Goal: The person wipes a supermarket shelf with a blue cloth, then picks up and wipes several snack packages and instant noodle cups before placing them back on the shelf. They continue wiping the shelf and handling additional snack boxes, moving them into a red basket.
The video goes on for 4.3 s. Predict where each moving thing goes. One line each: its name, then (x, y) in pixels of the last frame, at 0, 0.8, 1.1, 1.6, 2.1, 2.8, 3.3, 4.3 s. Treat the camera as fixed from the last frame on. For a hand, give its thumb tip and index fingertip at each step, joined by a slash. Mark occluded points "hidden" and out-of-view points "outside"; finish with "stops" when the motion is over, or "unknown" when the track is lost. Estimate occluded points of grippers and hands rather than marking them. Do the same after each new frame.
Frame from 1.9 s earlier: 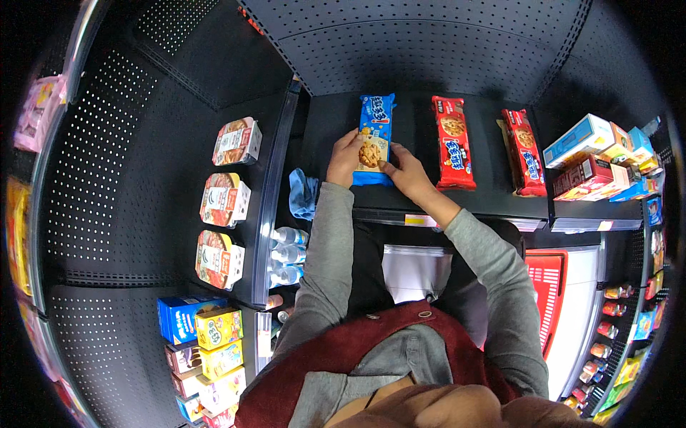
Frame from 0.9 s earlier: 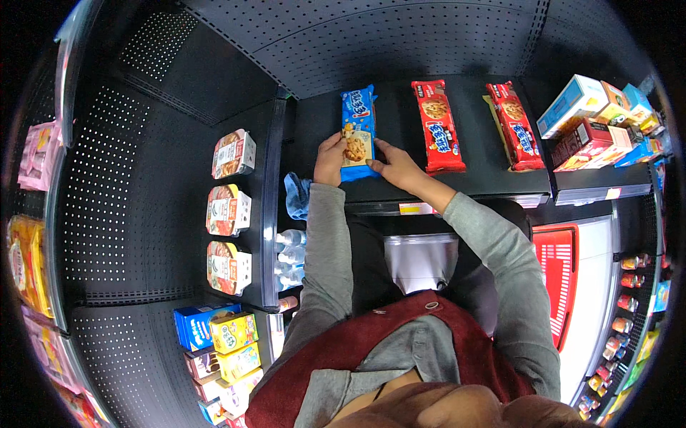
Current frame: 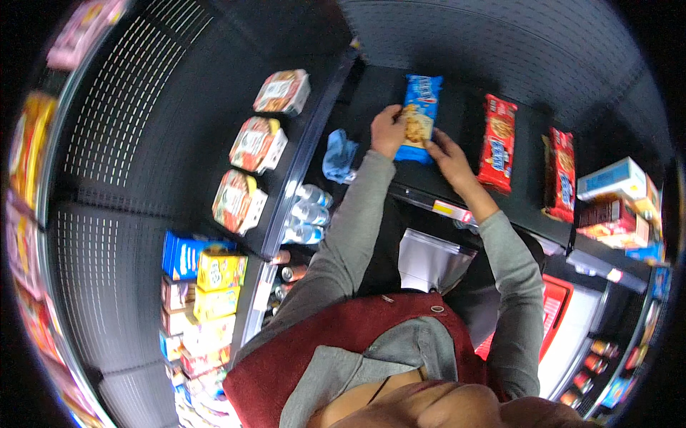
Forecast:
blue cloth: (339, 156) (342, 145) (342, 166) (421, 227) (418, 232) (418, 231) (411, 208) (428, 238)
left hand: (401, 115)/(400, 107) (338, 159)/(335, 144) (340, 179)/(335, 164) (419, 242)/(416, 214) (411, 227)/(415, 219) (407, 222)/(412, 215) (411, 226)/(410, 213) (240, 213)/(236, 210)
right hand: (426, 143)/(433, 128) (444, 149)/(449, 125) (417, 215)/(415, 196) (422, 225)/(421, 212) (434, 222)/(426, 217) (443, 219)/(438, 212) (447, 222)/(434, 212) (446, 226)/(438, 221)

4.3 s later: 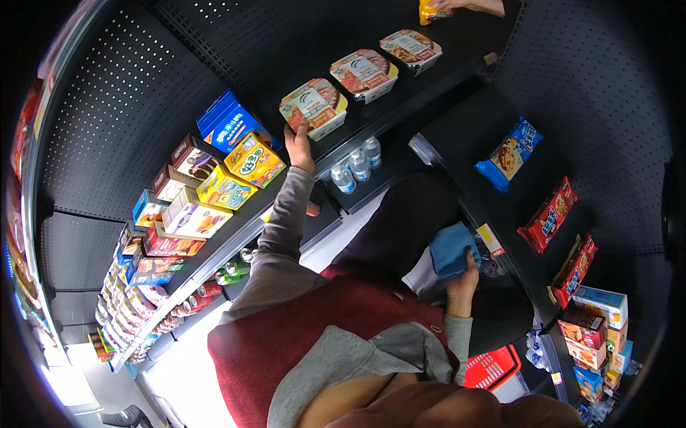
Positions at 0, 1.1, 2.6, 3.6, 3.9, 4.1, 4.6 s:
blue cloth: (453, 249) (450, 249) (496, 216) (486, 251) (468, 242) (476, 279) (485, 263)
instant meal box with yellow corners: (313, 107) (314, 107) (435, 238) (443, 251) (438, 276) (451, 256) (443, 263)
left hand: (303, 121)/(297, 117) (306, 118)/(291, 109) (412, 227)/(427, 220) (411, 238)/(425, 234) (419, 252)/(431, 249) (424, 223)/(442, 234) (422, 226)/(437, 231)
right hand: (471, 249)/(464, 241) (466, 249)/(463, 240) (501, 232)/(488, 205) (494, 268)/(477, 242) (490, 254)/(467, 242) (490, 267)/(476, 248) (492, 275)/(476, 251)

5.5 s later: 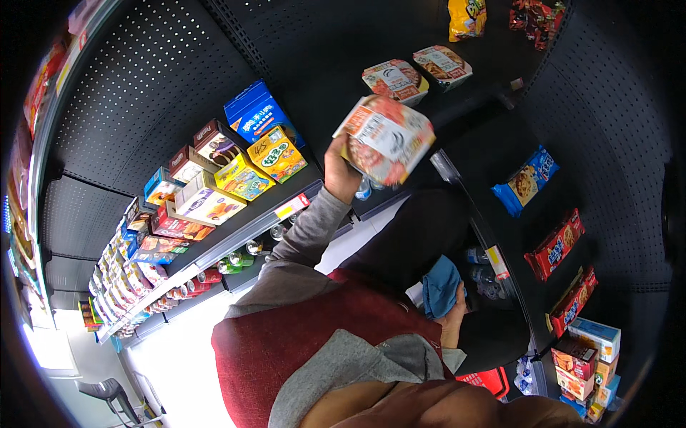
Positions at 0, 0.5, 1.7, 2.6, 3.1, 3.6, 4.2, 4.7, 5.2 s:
blue cloth: (441, 286) (441, 286) (440, 286) (440, 285) (442, 284) (439, 284) (438, 281) (505, 277) (521, 285)
instant meal box with yellow corners: (383, 139) (345, 114) (339, 112) stops
instant meal box with yellow corners: (394, 81) (394, 81) (394, 81) (394, 81) (395, 83) (399, 82) (410, 83) (484, 167) (492, 239)
left hand: (344, 132)/(362, 125) (314, 118)/(321, 114) (369, 133)/(355, 104) (386, 136)/(374, 105) (402, 105)/(377, 98) (402, 98)/(376, 87) (395, 96)/(393, 89) (442, 154)/(469, 162) (461, 232)/(478, 226)
right hand: (462, 282)/(445, 271) (460, 283)/(444, 274) (459, 281)/(443, 274) (460, 281)/(445, 272) (461, 280)/(447, 271) (460, 279)/(445, 270) (455, 278)/(443, 270) (502, 288)/(514, 268) (510, 300)/(537, 263)

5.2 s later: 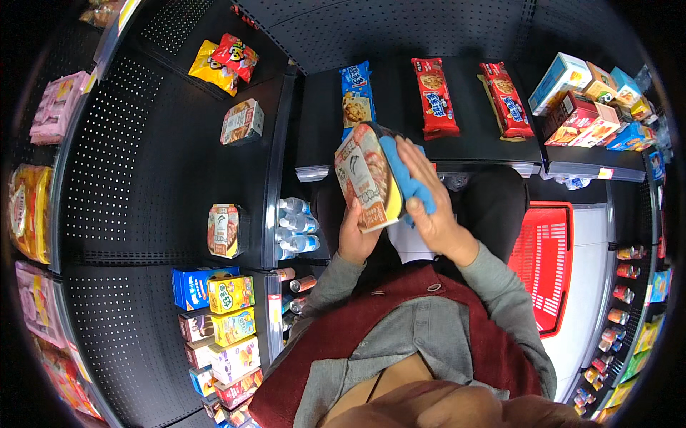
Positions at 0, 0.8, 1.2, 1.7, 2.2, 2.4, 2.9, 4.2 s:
blue cloth: (407, 180) (461, 174) (442, 175) (452, 189) (459, 200) (442, 210) (417, 199) (458, 184)
instant meal box with yellow corners: (370, 177) (412, 183) (409, 215) (403, 240) (413, 220) (403, 223) (394, 231) (420, 221)
left hand: (355, 199)/(365, 177) (343, 189)/(366, 173) (380, 211)/(391, 200) (349, 180)/(371, 174) (379, 234)/(381, 213) (376, 225)/(379, 207) (395, 230)/(404, 203) (397, 222)/(416, 215)
right hand: (409, 202)/(401, 148) (464, 168)/(436, 159) (449, 173)/(423, 160) (431, 204)/(412, 209) (454, 197)/(431, 192) (446, 204)/(427, 190) (422, 201)/(407, 179) (462, 189)/(442, 181)

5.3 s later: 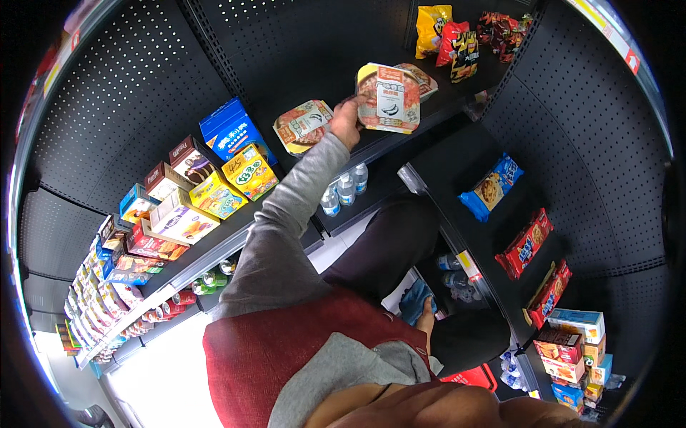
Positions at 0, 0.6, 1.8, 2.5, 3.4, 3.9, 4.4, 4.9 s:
instant meal box with yellow corners: (387, 98) (369, 97) (362, 101) stops
red and white instant meal box: (421, 80) (421, 80) (421, 80) (421, 80) (416, 83) (417, 84) (433, 96) (433, 95)
left hand: (364, 95)/(361, 97) (360, 76)/(355, 84) (342, 94)/(328, 96) (338, 95)/(326, 100) (403, 89)/(384, 70) (407, 102)/(388, 70) (419, 93)/(408, 70) (422, 99)/(404, 73)

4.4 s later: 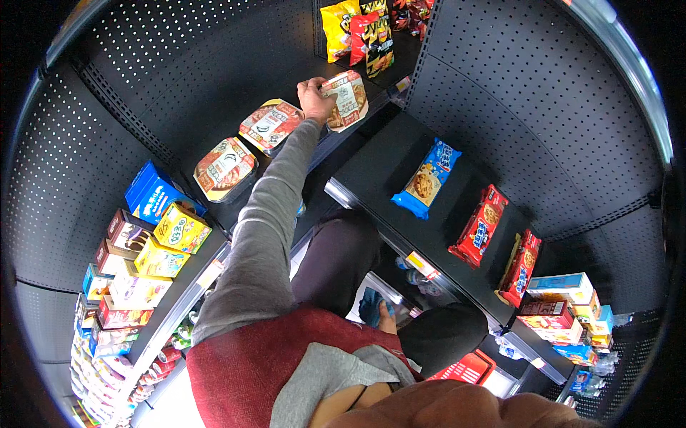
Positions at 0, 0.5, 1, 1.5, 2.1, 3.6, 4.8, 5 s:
blue cloth: (371, 307) (371, 306) (398, 293) (436, 284) (424, 270) (457, 293) (372, 303) (371, 305)
red and white instant meal box: (344, 101) (342, 100) (363, 188) (391, 260) (395, 309) (413, 302) (341, 81) (335, 79)
left hand: (334, 99)/(319, 78) (338, 105)/(314, 82) (326, 182)/(352, 179) (365, 242)/(383, 242) (371, 276)/(389, 289) (389, 285)/(410, 299) (334, 96)/(341, 91) (340, 93)/(339, 92)
right hand: (383, 300)/(372, 300) (384, 298)/(376, 299) (409, 292)/(402, 280) (430, 298)/(440, 259) (437, 276)/(410, 260) (450, 305)/(439, 281) (383, 296)/(377, 295) (380, 297)/(377, 296)

